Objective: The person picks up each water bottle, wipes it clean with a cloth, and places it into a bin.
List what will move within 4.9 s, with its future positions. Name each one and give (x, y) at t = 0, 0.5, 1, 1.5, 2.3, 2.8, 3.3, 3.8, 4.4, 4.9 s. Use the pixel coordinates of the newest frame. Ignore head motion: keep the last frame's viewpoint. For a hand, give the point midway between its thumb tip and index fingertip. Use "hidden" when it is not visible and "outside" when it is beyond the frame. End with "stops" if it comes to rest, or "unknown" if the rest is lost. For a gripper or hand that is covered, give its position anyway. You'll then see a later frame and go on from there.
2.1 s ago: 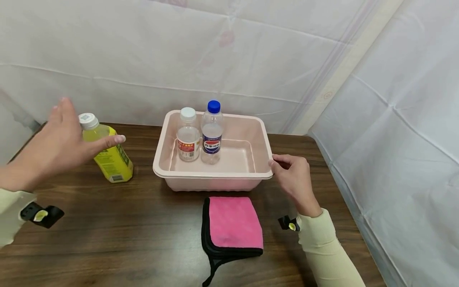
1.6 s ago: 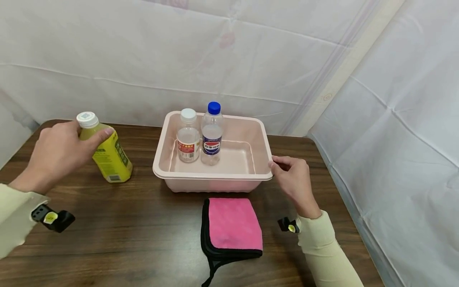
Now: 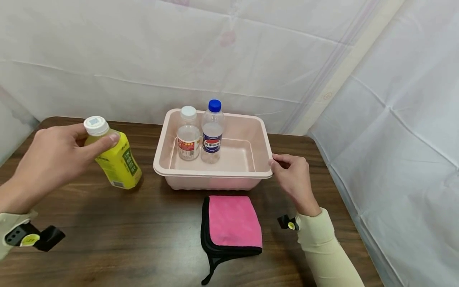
yellow-labelled bottle with white cap: (115, 156) (121, 166) (129, 175) (137, 182) (158, 194) (171, 198) (182, 201) (186, 201) stops
left hand: (100, 142) (107, 153) (114, 164) (124, 171) (150, 182) (168, 187) (181, 192) (186, 192) stops

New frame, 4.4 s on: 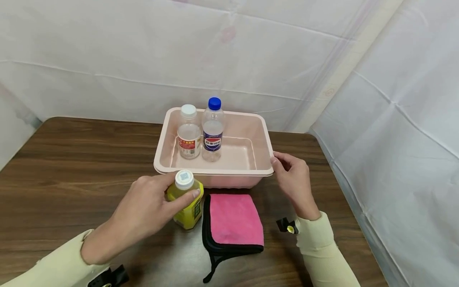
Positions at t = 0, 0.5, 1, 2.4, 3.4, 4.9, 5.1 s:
pink cloth with black trim: (233, 224) (233, 224) (233, 224) (229, 223) (225, 219) (213, 226) (213, 229)
right hand: (266, 156) (263, 158) (249, 175) (213, 226) (216, 208) (195, 219) (199, 227)

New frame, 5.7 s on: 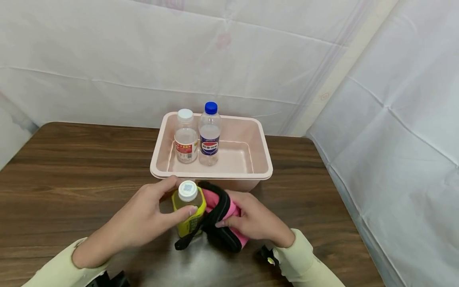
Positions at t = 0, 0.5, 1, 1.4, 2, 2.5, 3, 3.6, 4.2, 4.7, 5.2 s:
pink cloth with black trim: (223, 216) (210, 207) (210, 236) (215, 234) (207, 208) (209, 234) (221, 212) (207, 209) (215, 227) (222, 230) (224, 233)
right hand: (206, 218) (190, 202) (196, 225) (200, 225) (186, 201) (195, 227) (204, 211) (189, 208) (210, 223) (200, 235) (200, 241)

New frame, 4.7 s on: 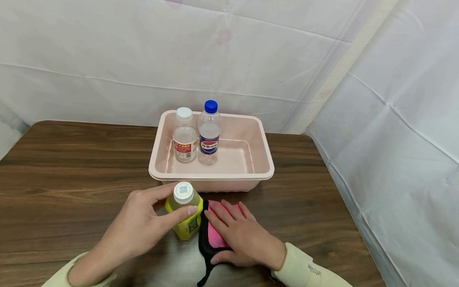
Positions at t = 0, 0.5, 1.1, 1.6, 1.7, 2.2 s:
right hand: (201, 237) (201, 243) (220, 225) (246, 192) (250, 185) unknown

